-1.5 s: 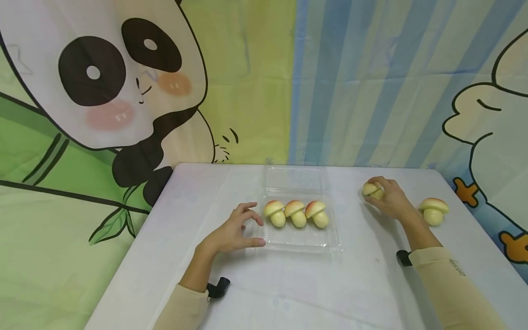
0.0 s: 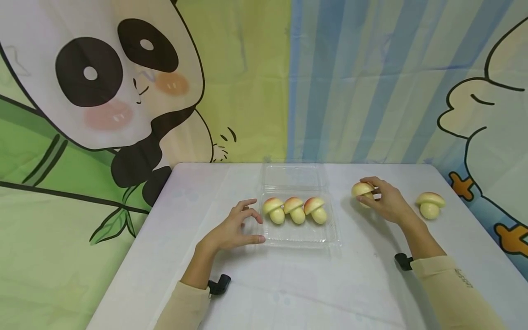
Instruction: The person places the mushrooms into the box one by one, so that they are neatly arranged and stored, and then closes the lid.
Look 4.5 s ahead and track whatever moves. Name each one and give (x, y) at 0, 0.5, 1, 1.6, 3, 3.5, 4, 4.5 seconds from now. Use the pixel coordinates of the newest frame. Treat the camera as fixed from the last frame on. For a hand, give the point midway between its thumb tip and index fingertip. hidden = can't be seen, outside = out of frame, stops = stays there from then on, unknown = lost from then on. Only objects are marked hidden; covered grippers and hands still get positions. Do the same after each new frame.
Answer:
yellow toy mushroom with reddish cap: (363, 192) (361, 190) (353, 189) (345, 190) (310, 207) (298, 215) (291, 221) (287, 226)
right hand: (359, 189) (358, 187) (351, 187) (343, 190) (307, 206) (295, 215) (287, 221) (283, 226)

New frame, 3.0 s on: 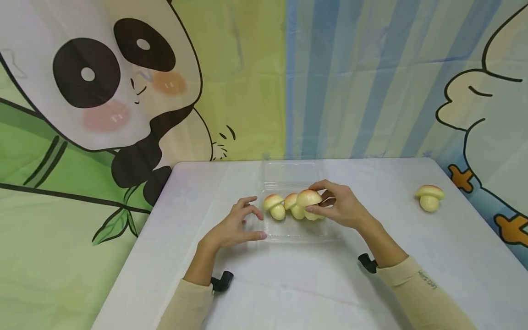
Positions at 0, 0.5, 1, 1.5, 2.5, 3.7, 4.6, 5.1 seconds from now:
yellow toy mushroom with reddish cap: (310, 203) (299, 211) (292, 217) (288, 223) stops
right hand: (307, 202) (296, 211) (287, 217) (284, 222) (290, 218) (309, 210) (337, 202) (358, 197)

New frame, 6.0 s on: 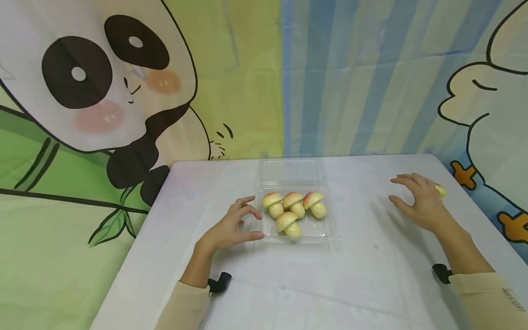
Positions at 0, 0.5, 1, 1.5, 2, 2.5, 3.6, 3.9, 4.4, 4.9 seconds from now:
yellow toy mushroom with reddish cap: (440, 192) (440, 192) (440, 192) (431, 195) (427, 199) (417, 202) (391, 200) (384, 197) (369, 195) (353, 195)
right hand: (391, 191) (411, 184) (428, 185) (433, 191) (422, 195) (411, 196) (388, 192) (381, 190) (367, 190) (351, 190)

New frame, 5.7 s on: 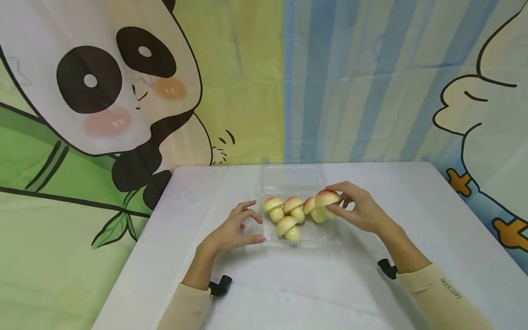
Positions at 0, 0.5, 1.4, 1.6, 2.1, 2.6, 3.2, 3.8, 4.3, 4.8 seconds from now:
yellow toy mushroom with reddish cap: (328, 202) (317, 211) (313, 226) (313, 226) (312, 227) (312, 227) (317, 226) stops
left hand: (260, 232) (259, 232) (260, 233) (260, 232) (260, 232) (260, 232) (258, 199) (262, 176) (257, 194) (253, 217)
right hand: (328, 201) (316, 211) (309, 227) (308, 228) (308, 226) (311, 222) (320, 190) (324, 174) (321, 170) (323, 167)

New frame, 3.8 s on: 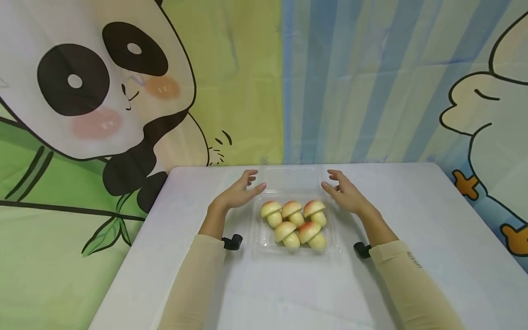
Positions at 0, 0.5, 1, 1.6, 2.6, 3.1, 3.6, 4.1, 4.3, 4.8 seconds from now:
left hand: (259, 178) (254, 198) (250, 222) (249, 214) (245, 236) (251, 232) (254, 233) (257, 226) (256, 231) (256, 236)
right hand: (324, 177) (321, 173) (323, 170) (335, 176) (339, 221) (342, 248) (341, 245) (341, 238) (342, 236) (344, 242)

